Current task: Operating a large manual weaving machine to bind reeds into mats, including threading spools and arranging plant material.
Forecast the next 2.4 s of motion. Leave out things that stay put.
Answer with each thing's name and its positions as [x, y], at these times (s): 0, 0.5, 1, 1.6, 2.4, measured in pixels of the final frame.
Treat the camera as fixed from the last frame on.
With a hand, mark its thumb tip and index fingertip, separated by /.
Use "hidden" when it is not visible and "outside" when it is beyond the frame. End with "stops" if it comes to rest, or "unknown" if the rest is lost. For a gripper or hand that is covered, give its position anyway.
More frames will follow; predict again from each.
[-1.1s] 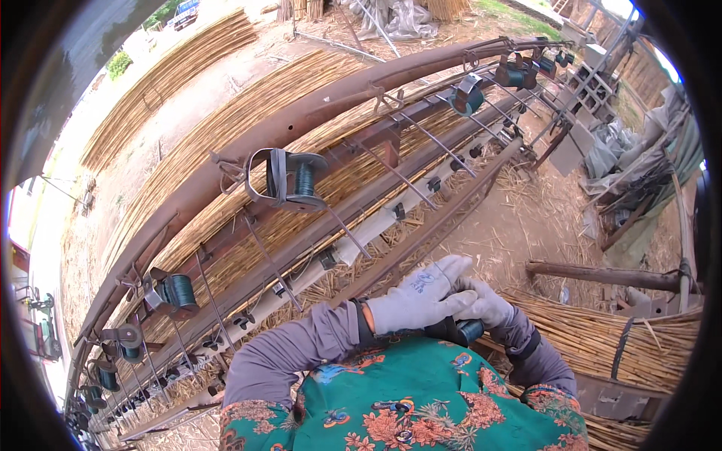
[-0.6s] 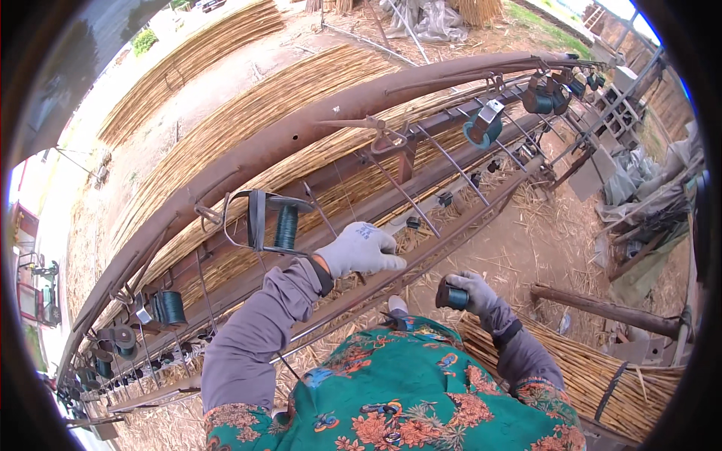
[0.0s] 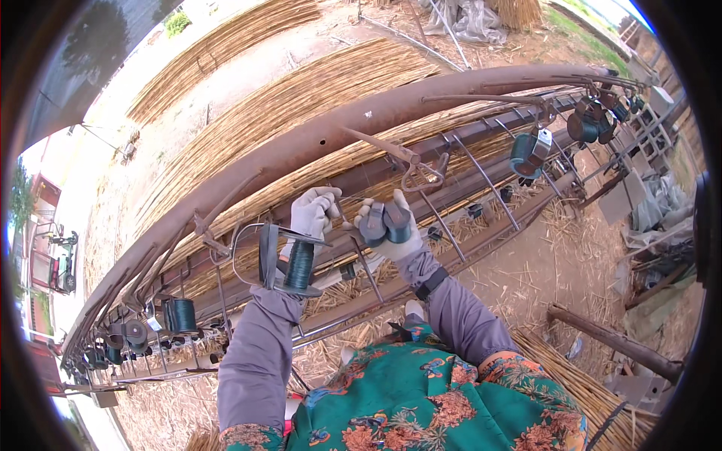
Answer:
spool of dark green twine: [385, 223] [452, 286] [471, 341] [475, 348] [483, 366]
left hand: [328, 195]/[336, 188] [355, 165]/[353, 156] [353, 161]/[355, 159] [352, 177]/[366, 160] [415, 249]/[438, 248]
right hand: [393, 195]/[370, 196] [442, 267]/[440, 266] [468, 320]/[461, 320] [394, 175]/[381, 172] [463, 373]/[454, 326]

